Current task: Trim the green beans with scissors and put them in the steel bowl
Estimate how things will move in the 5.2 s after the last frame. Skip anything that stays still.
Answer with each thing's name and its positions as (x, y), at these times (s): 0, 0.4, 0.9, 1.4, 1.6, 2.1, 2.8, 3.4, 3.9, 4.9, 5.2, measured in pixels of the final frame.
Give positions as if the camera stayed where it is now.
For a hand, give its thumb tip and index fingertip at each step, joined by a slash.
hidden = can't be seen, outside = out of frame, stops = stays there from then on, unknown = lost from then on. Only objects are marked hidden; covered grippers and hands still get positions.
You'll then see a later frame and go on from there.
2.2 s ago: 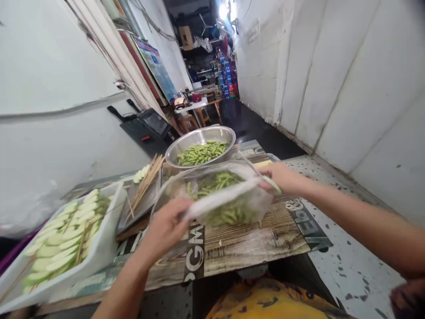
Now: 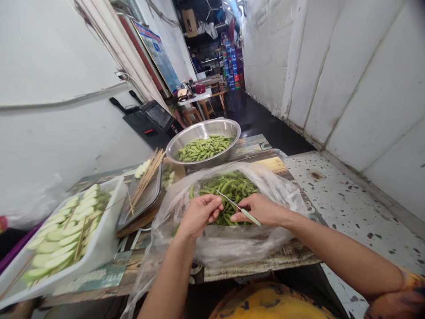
left hand: (224, 198)/(222, 207) (220, 198)/(217, 196) (218, 194)/(213, 193) (226, 198)/(220, 199) (224, 201)/(218, 199) (186, 218)/(185, 217) (215, 209)/(216, 211) (223, 215)/(221, 214) (213, 198)/(206, 198) (226, 203)/(216, 210) (224, 205)/(215, 209)

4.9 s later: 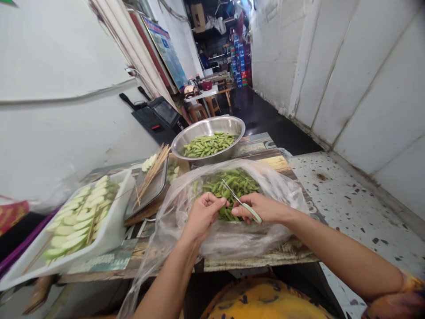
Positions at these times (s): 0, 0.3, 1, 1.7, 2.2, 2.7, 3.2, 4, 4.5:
scissors with pale green handles: (242, 204) (242, 204) (240, 209) (238, 214) (238, 213) (239, 211) (240, 208) (241, 206) (242, 204)
handful of green bean pods: hidden hidden (184, 225) (197, 213) (208, 204) (207, 204) (209, 207) (200, 197) (196, 192)
left hand: (227, 198)/(217, 205) (226, 200)/(217, 203) (191, 227)/(185, 231) (216, 208)/(214, 212) (222, 202)/(220, 206) (223, 203)/(219, 205) (221, 196)/(216, 200) (196, 186)/(195, 186) (210, 192)/(205, 193)
right hand: (230, 214)/(239, 216) (231, 214)/(247, 219) (232, 220)/(242, 223) (230, 227)/(240, 229) (229, 226)/(240, 224) (229, 221)/(245, 223) (230, 219)/(238, 223) (231, 216)/(243, 220) (231, 214)/(241, 218)

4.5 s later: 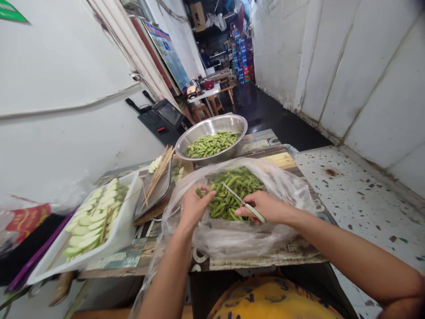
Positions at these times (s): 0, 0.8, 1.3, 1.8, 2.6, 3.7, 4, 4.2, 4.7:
scissors with pale green handles: (245, 204) (245, 206) (244, 206) (244, 204) (248, 194) (249, 196) (249, 196) stops
handful of green bean pods: (200, 192) (212, 199) (208, 201) (215, 204) hidden hidden hidden hidden hidden
handful of green bean pods: hidden hidden hidden hidden hidden hidden hidden (225, 193) (218, 185)
left hand: (214, 191)/(209, 192) (230, 198)/(224, 203) (215, 188)/(213, 195) (226, 191)/(221, 199) (203, 117)/(196, 120) (235, 189)/(232, 190) (235, 191)/(231, 193) (235, 191)/(230, 194) (227, 185)/(221, 188)
right hand: (235, 214)/(245, 218) (234, 216)/(251, 218) (233, 215)/(246, 219) (232, 213)/(246, 218) (235, 198)/(248, 206) (238, 204)/(252, 210) (237, 204)/(253, 212) (238, 205)/(254, 213) (234, 204)/(249, 212)

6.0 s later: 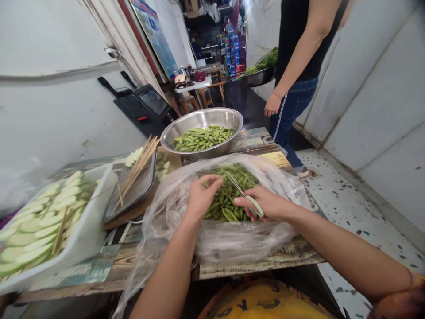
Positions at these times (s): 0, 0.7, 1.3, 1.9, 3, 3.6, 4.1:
handful of green bean pods: (207, 183) (205, 182) (212, 184) (213, 196) (209, 190) (205, 185) (207, 186)
left hand: (222, 180)/(221, 178) (217, 177)/(216, 183) (224, 179)/(223, 187) (224, 202)/(217, 205) (229, 189)/(225, 200) (225, 185)/(222, 186) (229, 185)/(223, 188)
right hand: (233, 200)/(247, 211) (233, 195)/(239, 206) (230, 201)/(240, 212) (233, 199)/(241, 206) (231, 215)/(245, 219) (232, 208)/(249, 213) (232, 205)/(247, 213)

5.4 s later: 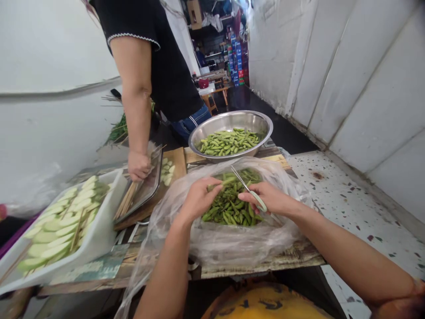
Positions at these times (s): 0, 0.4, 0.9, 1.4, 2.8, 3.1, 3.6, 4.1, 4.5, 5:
scissors with pale green handles: (250, 191) (249, 194) (246, 198) (244, 196) (247, 193) (246, 195) (246, 195) (246, 197) (246, 201) (245, 201)
handful of green bean pods: (212, 187) (208, 186) (213, 190) (208, 184) (216, 187) (216, 181) (220, 186) (216, 186) (217, 189) (219, 191)
left hand: (222, 187)/(225, 186) (224, 187)/(224, 193) (229, 196)/(227, 195) (226, 180)/(222, 190) (220, 189)/(220, 189) (220, 182)/(219, 180) (225, 187)/(224, 186) (226, 189)/(226, 192) (226, 192)/(225, 196) (228, 195)/(223, 202)
right hand: (237, 195)/(248, 203) (236, 197)/(251, 209) (234, 204)/(252, 213) (232, 201)/(239, 211) (235, 197)/(248, 208) (235, 200)/(248, 208) (234, 201)/(248, 209) (235, 203)/(249, 211) (236, 209)/(249, 213) (236, 211)/(252, 215)

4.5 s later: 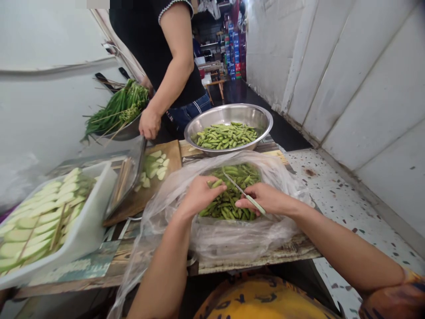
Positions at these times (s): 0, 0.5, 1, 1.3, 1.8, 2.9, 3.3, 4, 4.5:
scissors with pale green handles: (246, 196) (244, 196) (246, 189) (246, 188) (244, 186) (241, 194) (252, 176) (245, 191) (242, 197)
handful of green bean pods: (216, 183) (217, 186) (207, 173) (207, 173) (215, 178) hidden hidden hidden hidden
left hand: (225, 186)/(224, 191) (227, 190)/(221, 197) (221, 175)/(218, 179) (222, 171)/(214, 178) (228, 174)/(221, 183) (229, 117)/(221, 113) (223, 175)/(226, 171) (223, 179)/(226, 176) (224, 180)/(220, 184)
right hand: (235, 204)/(248, 208) (235, 206)/(251, 209) (236, 195)/(247, 204) (234, 193)/(238, 203) (234, 186)/(235, 199) (230, 195)/(237, 206) (240, 176)/(242, 186) (233, 194)/(243, 202) (231, 207)/(240, 208)

